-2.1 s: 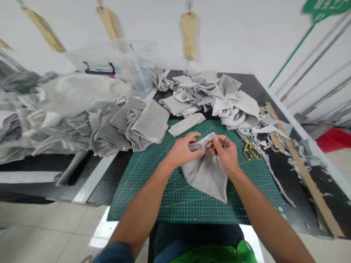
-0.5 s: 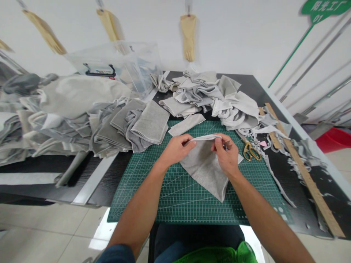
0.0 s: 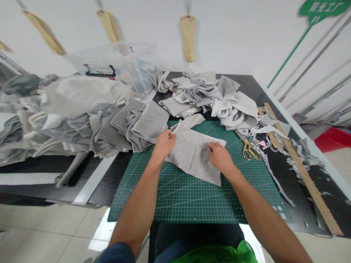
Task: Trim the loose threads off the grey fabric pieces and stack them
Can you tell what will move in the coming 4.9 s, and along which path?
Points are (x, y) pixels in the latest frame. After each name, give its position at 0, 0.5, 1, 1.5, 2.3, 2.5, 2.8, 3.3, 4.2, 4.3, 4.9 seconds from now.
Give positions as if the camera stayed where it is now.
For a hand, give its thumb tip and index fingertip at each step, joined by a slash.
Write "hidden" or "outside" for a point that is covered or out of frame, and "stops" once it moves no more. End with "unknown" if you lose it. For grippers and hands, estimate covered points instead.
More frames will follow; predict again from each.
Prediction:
grey fabric piece: (195, 153) (195, 154) (204, 159) (207, 160) (202, 159) (197, 154) (186, 145) (140, 136) stops
grey fabric piece: (189, 122) (189, 122) (189, 122) (189, 122) (189, 122) (189, 122) (189, 122) (189, 122) (191, 127) (195, 135) (203, 149)
small dark thread snips: (210, 149) (213, 149) (216, 146) (216, 146) (216, 146) (209, 146) (195, 141) (156, 140) (212, 141) (215, 139) (215, 142)
left hand: (174, 135)/(174, 138) (175, 135)/(174, 138) (195, 145)/(199, 136) (202, 151)/(205, 150) (190, 152)/(197, 146) (188, 150)/(197, 146) (180, 148)/(184, 135) (134, 148)/(126, 132) (188, 142)/(193, 137) (200, 152)/(208, 149) (198, 149)/(193, 148)

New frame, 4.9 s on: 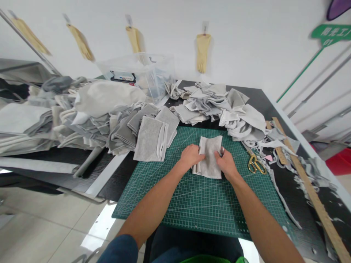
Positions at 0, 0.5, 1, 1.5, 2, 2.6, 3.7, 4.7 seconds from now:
grey fabric piece: (210, 157) (209, 154) (206, 147) (206, 156) (202, 169) stops
small dark thread snips: (222, 152) (226, 152) (213, 159) (217, 157) (218, 156) (219, 157) (220, 156) (215, 156)
left hand: (205, 156)/(200, 155) (201, 151)/(200, 142) (203, 151)/(204, 144) (204, 161)/(202, 157) (205, 150)/(200, 158) (208, 158)/(206, 157) (205, 154)/(203, 154) (205, 152)/(205, 150)
right hand: (215, 152)/(213, 150) (219, 149)/(223, 144) (203, 162)/(205, 152) (208, 154)/(208, 156) (209, 152)/(209, 157) (209, 154)/(208, 154) (208, 155)/(209, 152) (211, 155)/(209, 145)

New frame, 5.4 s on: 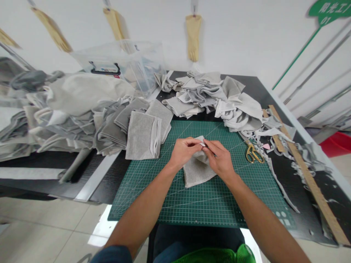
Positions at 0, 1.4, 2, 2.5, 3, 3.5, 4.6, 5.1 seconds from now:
grey fabric piece: (198, 165) (198, 166) (198, 165) (198, 164) (196, 154) (195, 152) (195, 154) (202, 158)
small dark thread snips: (209, 148) (209, 149) (209, 149) (218, 147) (216, 148) (222, 147) (213, 152) (221, 145)
left hand: (203, 146)/(204, 144) (203, 146)/(204, 144) (203, 147)/(204, 145) (200, 142)/(199, 143) (183, 132)/(181, 133) (178, 133)/(177, 131) (193, 138)/(193, 140) (200, 151)/(202, 147)
right hand: (206, 150)/(202, 140) (206, 149)/(202, 142) (207, 149)/(201, 143) (208, 148)/(209, 139) (212, 151)/(210, 150) (212, 144)/(213, 150) (203, 154)/(205, 151) (211, 144)/(210, 143)

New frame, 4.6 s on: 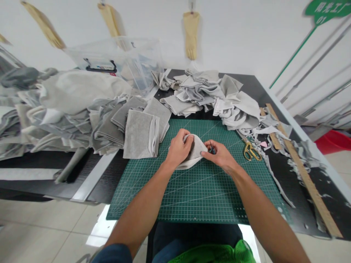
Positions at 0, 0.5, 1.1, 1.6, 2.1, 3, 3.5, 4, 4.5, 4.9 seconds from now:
grey fabric piece: (194, 152) (200, 156) (198, 155) (199, 158) (196, 159) (195, 160) stops
small dark thread snips: (212, 150) (219, 144) (220, 145) (217, 147) (216, 148) (208, 144) stops
left hand: (192, 136)/(191, 138) (198, 150)/(200, 145) (194, 146)/(196, 145) (204, 148)/(204, 147) (202, 144)/(201, 143) (200, 144)/(201, 143) (201, 146)/(203, 143) (201, 147)/(202, 145) stops
right hand: (202, 153)/(203, 149) (209, 142)/(209, 141) (209, 142)/(208, 142) (207, 145)/(205, 145) (205, 147)/(207, 143) (205, 148)/(202, 138) (205, 148)/(203, 139) (205, 148)/(202, 141) stops

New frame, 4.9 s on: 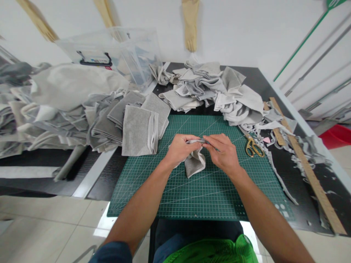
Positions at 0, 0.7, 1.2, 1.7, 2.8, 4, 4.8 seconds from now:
grey fabric piece: (195, 159) (195, 157) (198, 152) (198, 152) (198, 157) (198, 153) (198, 153)
small dark thread snips: (207, 141) (216, 137) (219, 141) (223, 141) (221, 142) (203, 140) (204, 139)
left hand: (202, 145)/(203, 144) (202, 141)/(201, 139) (199, 136)/(194, 135) (198, 135)/(194, 134) (204, 147)/(206, 146) (201, 141)/(202, 139) (201, 141)/(202, 140)
right hand: (205, 145)/(202, 139) (211, 139)/(211, 133) (207, 142)/(207, 136) (212, 138)/(212, 142) (211, 137)/(210, 141) (205, 145)/(200, 136) (207, 143)/(200, 137)

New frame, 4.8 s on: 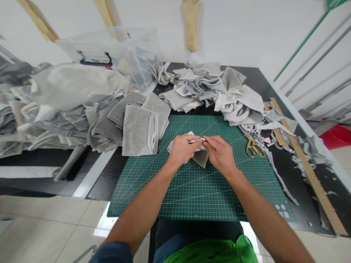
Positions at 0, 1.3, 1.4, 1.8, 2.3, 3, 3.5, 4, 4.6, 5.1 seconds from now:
small dark thread snips: (204, 140) (231, 137) (229, 137) (228, 140) (230, 140) (225, 145) (222, 145) (220, 137) (214, 139) (211, 141)
left hand: (202, 141)/(203, 140) (193, 151)/(201, 142) (195, 155)/(206, 143) (202, 150)/(202, 146) (196, 136)/(196, 138) (204, 143)/(205, 142) (205, 143)/(206, 143) (201, 138)/(203, 140) stops
right hand: (207, 143)/(200, 137) (219, 134)/(219, 133) (216, 136)/(217, 132) (213, 140)/(215, 133) (214, 139)/(216, 131) (208, 143)/(209, 134) (209, 141)/(207, 141) (213, 140)/(214, 130) (209, 142)/(212, 125) (207, 144)/(205, 137)

